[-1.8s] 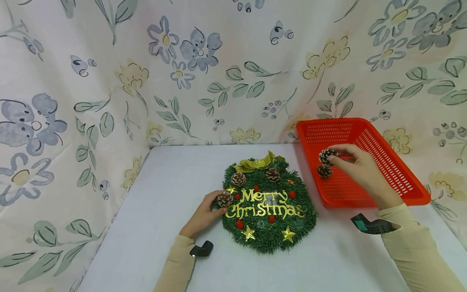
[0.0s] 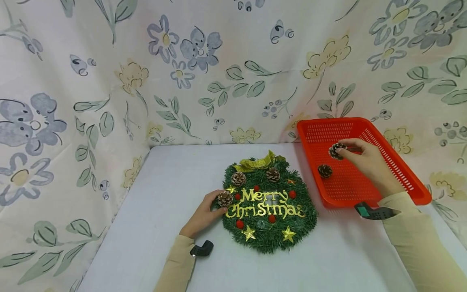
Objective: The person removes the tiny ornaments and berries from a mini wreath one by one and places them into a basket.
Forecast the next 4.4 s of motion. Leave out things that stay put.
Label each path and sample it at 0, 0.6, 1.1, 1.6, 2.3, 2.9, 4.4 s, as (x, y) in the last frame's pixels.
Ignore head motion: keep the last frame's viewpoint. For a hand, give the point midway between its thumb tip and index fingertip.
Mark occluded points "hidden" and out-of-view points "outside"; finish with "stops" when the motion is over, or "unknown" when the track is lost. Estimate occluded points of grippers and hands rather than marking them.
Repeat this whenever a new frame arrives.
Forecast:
white-tipped pine cone: (337, 151) (338, 152) (339, 150) (339, 151) (338, 161) (338, 165) (338, 171)
right hand: (339, 146) (339, 148) (340, 144) (340, 146) (339, 155) (339, 160) (331, 142)

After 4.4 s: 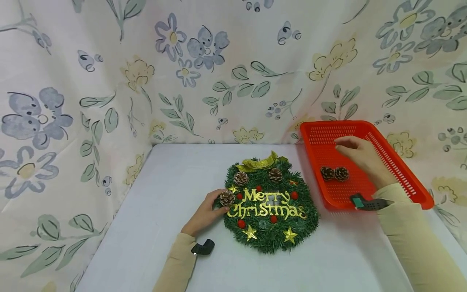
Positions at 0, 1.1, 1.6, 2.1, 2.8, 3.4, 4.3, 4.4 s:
right hand: (335, 144) (301, 135) (286, 142) (279, 149) (277, 158) (275, 162) (276, 168) (276, 169)

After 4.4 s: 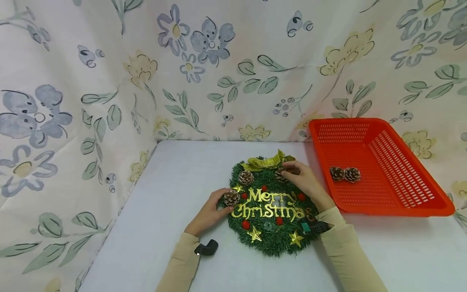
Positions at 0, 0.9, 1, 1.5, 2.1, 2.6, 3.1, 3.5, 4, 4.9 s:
white-tipped pine cone: (281, 174) (281, 174) (281, 175) (282, 175) (281, 175) (281, 176) (282, 175) (282, 174) (284, 172) (289, 169)
right hand: (282, 169) (281, 171) (281, 172) (281, 174) (282, 171) (281, 170) (282, 168) (282, 168) (284, 166) (290, 163)

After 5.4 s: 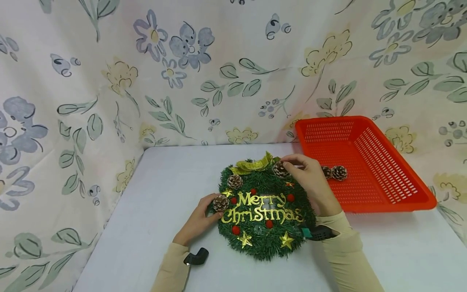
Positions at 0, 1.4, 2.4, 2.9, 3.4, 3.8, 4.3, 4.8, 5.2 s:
white-tipped pine cone: (281, 169) (312, 160) (333, 157) (338, 159) (339, 163) (338, 167) (335, 171) (333, 173) (331, 185)
right hand: (283, 162) (316, 151) (337, 149) (344, 151) (343, 154) (341, 158) (338, 161) stops

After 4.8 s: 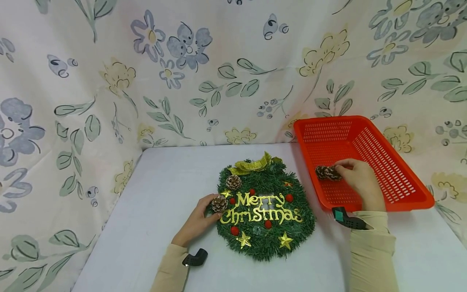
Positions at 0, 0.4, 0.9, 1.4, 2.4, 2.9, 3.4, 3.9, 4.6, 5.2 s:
white-tipped pine cone: (331, 173) (329, 185) stops
right hand: (336, 166) (337, 163) (329, 156) (325, 150) (278, 162) (257, 163) (231, 170) (219, 181) (213, 202) (212, 206)

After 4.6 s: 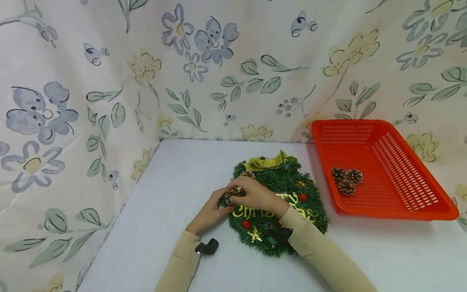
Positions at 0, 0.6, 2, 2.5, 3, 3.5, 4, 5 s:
white-tipped pine cone: (232, 196) (232, 197) (237, 195) (243, 194) (250, 192) (254, 190) (260, 186) (276, 168)
right hand: (227, 195) (226, 199) (231, 196) (235, 197) (242, 197) (247, 194) (251, 188) (266, 171)

